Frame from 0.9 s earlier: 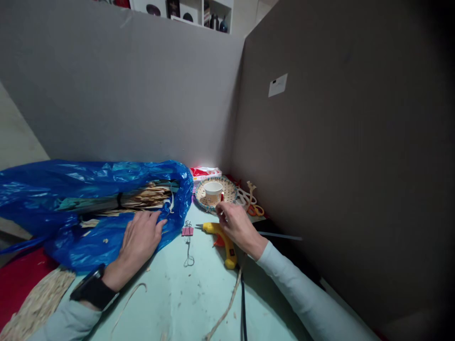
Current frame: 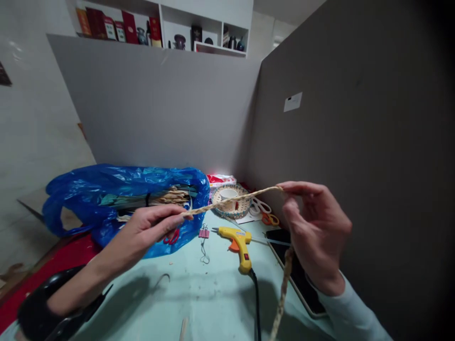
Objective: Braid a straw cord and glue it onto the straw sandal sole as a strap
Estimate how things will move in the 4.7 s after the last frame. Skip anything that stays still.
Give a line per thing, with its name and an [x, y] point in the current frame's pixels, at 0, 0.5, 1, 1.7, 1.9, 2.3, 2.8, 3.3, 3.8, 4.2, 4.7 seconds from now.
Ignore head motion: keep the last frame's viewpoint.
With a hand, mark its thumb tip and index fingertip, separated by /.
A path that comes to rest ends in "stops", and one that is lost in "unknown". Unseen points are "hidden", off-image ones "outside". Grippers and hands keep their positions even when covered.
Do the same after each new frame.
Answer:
braided straw cord: [267, 190] [223, 228] [247, 229] [203, 260] [236, 238] [234, 242] [231, 240] [224, 235] [224, 234] [220, 239] [196, 265]
left hand: [187, 218]/[192, 224] [157, 239]/[162, 252] [148, 247]/[168, 257] [178, 269]/[177, 274] [176, 288]/[175, 292] [177, 307]/[179, 298] [183, 301]/[189, 287] [177, 269]/[178, 274] unknown
right hand: [284, 195]/[283, 189] [244, 212]/[233, 203] [186, 257]/[194, 274] [211, 292]/[197, 284] outside outside [194, 304]/[201, 305] [179, 283]/[183, 293] [177, 288]/[181, 300] [188, 276]/[190, 277] [196, 258]/[203, 260]

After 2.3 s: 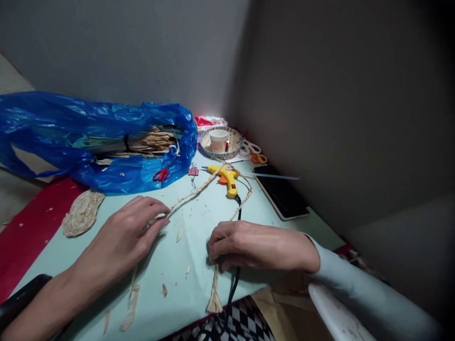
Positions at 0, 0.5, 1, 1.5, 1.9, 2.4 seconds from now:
braided straw cord: [222, 169] [218, 157] [211, 153] [212, 160] [208, 165] [183, 187]
left hand: [170, 220]/[172, 216] [172, 211]/[177, 202] [161, 186]/[164, 191] unknown
right hand: [219, 270]/[211, 271] [181, 209]/[190, 211] [163, 194]/[172, 205] [164, 201]/[171, 213] [175, 194]/[178, 195] [182, 179]/[190, 183]

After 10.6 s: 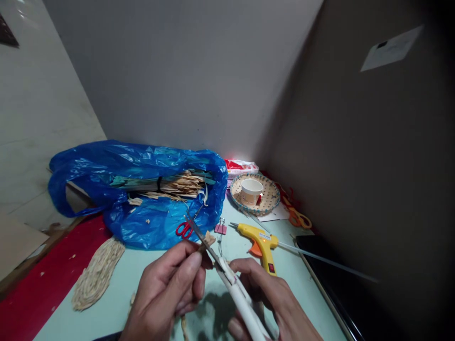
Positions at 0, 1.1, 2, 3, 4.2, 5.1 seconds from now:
braided straw cord: [185, 327] [245, 264] [255, 340] [245, 300] [204, 298] [215, 281]
oval woven straw sandal sole: [99, 273] [99, 273] [99, 273] [99, 273] outside outside
large white-handled scissors: [229, 278] [225, 289] [293, 205] [295, 214] stops
left hand: [206, 251]/[204, 275] [212, 259]/[208, 280] [177, 283]/[173, 321] [179, 296]/[201, 303] [131, 333]/[136, 295] [188, 324]/[196, 299]
right hand: [229, 326]/[222, 282] [227, 323]/[218, 310] [287, 201]/[287, 199] [162, 340]/[159, 330] [230, 297]/[217, 302] [232, 335]/outside

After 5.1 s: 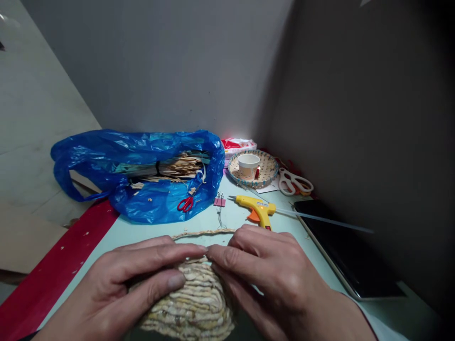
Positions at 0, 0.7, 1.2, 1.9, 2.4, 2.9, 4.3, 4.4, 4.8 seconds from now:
braided straw cord: [206, 233] [208, 233] [202, 232] [203, 213] [206, 215] [206, 213] [219, 274] [219, 275] [224, 272]
oval woven straw sandal sole: [189, 298] [188, 293] [181, 264] [184, 246] [185, 248] [186, 246] [200, 240] [199, 240] [203, 249]
left hand: [183, 267]/[192, 251] [182, 263]/[190, 250] [170, 240]/[175, 232] [164, 230]/[167, 220] [164, 227]/[166, 219] [168, 229]/[172, 218] [185, 225]/[183, 219] [187, 225]/[184, 220] [199, 234]/[190, 232]
right hand: [219, 268]/[218, 279] [219, 264]/[206, 267] [230, 250]/[207, 245] [223, 240]/[205, 231] [230, 234]/[213, 237] [226, 238]/[206, 229] [219, 232]/[207, 230] [219, 232]/[207, 231] [220, 236]/[209, 240]

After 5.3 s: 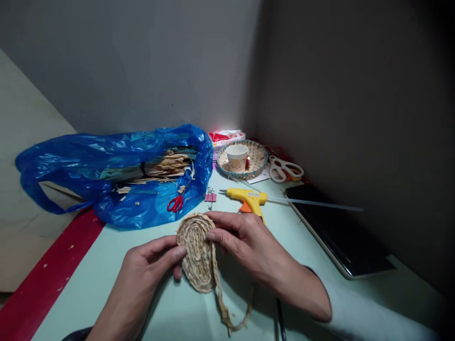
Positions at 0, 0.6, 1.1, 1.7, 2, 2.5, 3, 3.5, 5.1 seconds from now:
braided straw cord: [217, 279] [218, 276] [220, 270] [222, 269] [221, 269] [217, 265] [215, 269] [214, 275] [220, 268]
left hand: [190, 247]/[192, 243] [184, 240]/[185, 247] [186, 245]/[184, 257] [183, 245]/[180, 268] [184, 248]/[180, 274] [181, 245]/[177, 274] [181, 243]/[179, 266] [187, 244]/[187, 246] [188, 242]/[189, 244]
right hand: [208, 229]/[201, 242] [208, 237]/[207, 253] [206, 226]/[201, 231] [206, 227]/[207, 230] [206, 230]/[209, 235] [199, 229]/[208, 235] [195, 232]/[208, 235] [192, 236]/[209, 238] [200, 223]/[213, 231]

